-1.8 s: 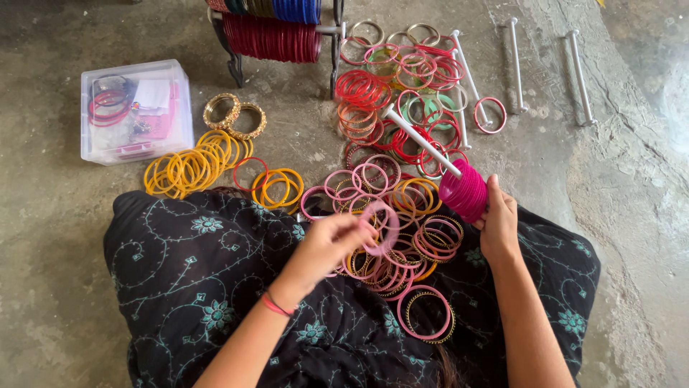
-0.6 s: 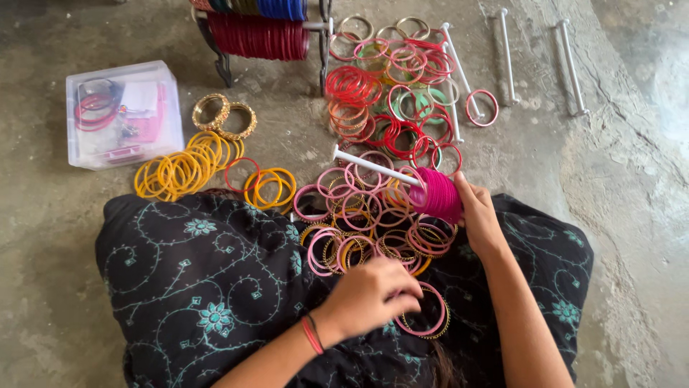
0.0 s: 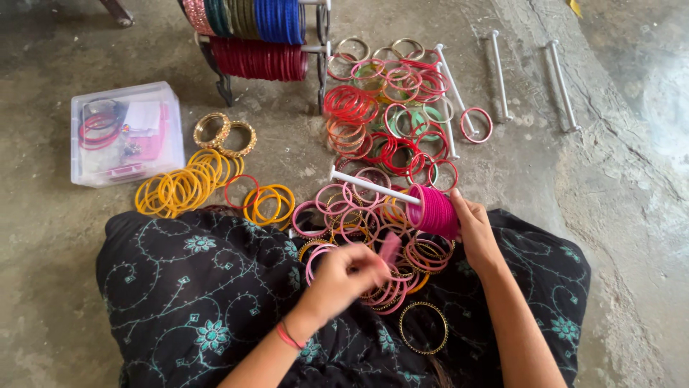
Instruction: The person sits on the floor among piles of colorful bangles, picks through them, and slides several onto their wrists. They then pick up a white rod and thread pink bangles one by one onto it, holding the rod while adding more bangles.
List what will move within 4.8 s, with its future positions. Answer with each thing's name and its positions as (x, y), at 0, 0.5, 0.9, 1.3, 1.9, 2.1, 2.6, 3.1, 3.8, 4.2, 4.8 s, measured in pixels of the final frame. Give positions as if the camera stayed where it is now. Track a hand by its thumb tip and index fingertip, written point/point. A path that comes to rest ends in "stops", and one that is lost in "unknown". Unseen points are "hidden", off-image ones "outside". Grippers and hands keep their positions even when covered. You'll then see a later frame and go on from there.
white rod with stack of magenta and pink bangles: (399, 196) (386, 206) (392, 203) (395, 200) (393, 202) (392, 204) (387, 215) (384, 215) (394, 202) (396, 200) (385, 206)
light pink bangle: (388, 253) (310, 197) (410, 212) hidden hidden hidden hidden hidden hidden hidden hidden
light pink bangle: hidden hidden hidden (384, 288) (385, 268) (334, 223) (315, 203) (332, 213) (411, 213) hidden hidden
left hand: (385, 272)/(384, 271) (322, 215)/(320, 212) (383, 252)/(380, 242) (398, 312)/(387, 297) (369, 264)/(369, 263) (336, 236)/(336, 235) (322, 221)/(320, 218) (337, 230)/(332, 227) (354, 258)/(352, 251) (352, 253)/(353, 248) (303, 212)/(294, 207)
right hand: (456, 192)/(438, 211) (443, 194)/(430, 214) (450, 195)/(436, 216) (451, 194)/(437, 214) (449, 196)/(437, 217) (448, 195)/(437, 218) (444, 201)/(425, 217) (441, 203)/(425, 226) (452, 196)/(435, 214) (453, 194)/(434, 210) (444, 197)/(430, 216)

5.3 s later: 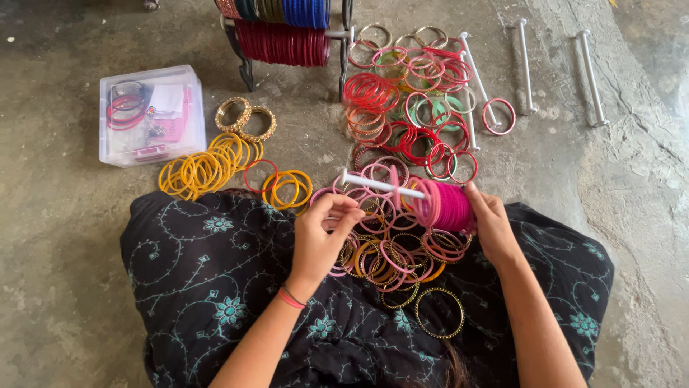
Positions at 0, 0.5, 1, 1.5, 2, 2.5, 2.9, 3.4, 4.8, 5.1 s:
light pink bangle: hidden (395, 264) (323, 191) (405, 201) hidden hidden hidden hidden hidden hidden
light pink bangle: hidden hidden hidden hidden hidden (332, 178) (341, 173) (408, 201) hidden hidden
light pink bangle: (339, 253) (339, 253) (339, 253) (339, 253) (339, 253) (339, 253) (339, 253) (339, 253) (340, 218) (328, 193)
left hand: (360, 213)/(357, 207) (391, 263)/(391, 258) (337, 205)/(332, 203) (369, 224)/(367, 212) (359, 227)/(365, 222) (334, 196)/(333, 192) (343, 194)/(340, 189) (352, 205)/(351, 198) (338, 210)/(339, 212) (330, 201)/(329, 200)

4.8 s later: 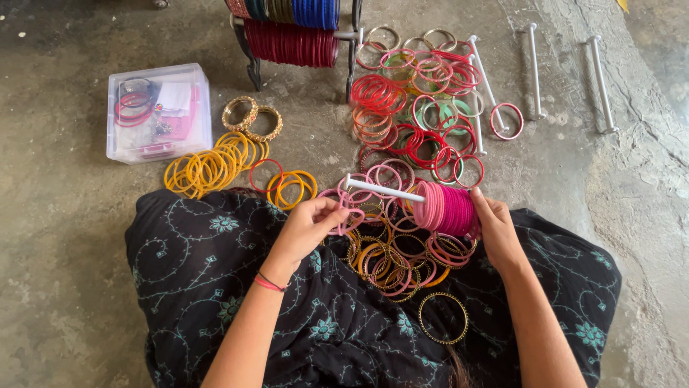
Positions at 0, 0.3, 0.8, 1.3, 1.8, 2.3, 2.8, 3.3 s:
light pink bangle: (346, 220) (333, 195) (356, 191) hidden hidden hidden hidden hidden
light pink bangle: hidden hidden hidden (337, 200) (342, 188) (343, 174) (392, 207) hidden
left hand: (343, 212)/(344, 214) (336, 203)/(334, 202) (345, 197)/(344, 192) (346, 217)/(343, 208) (341, 201)/(339, 195) (341, 193)/(339, 186) (381, 227)/(379, 215) (333, 217)/(337, 211)

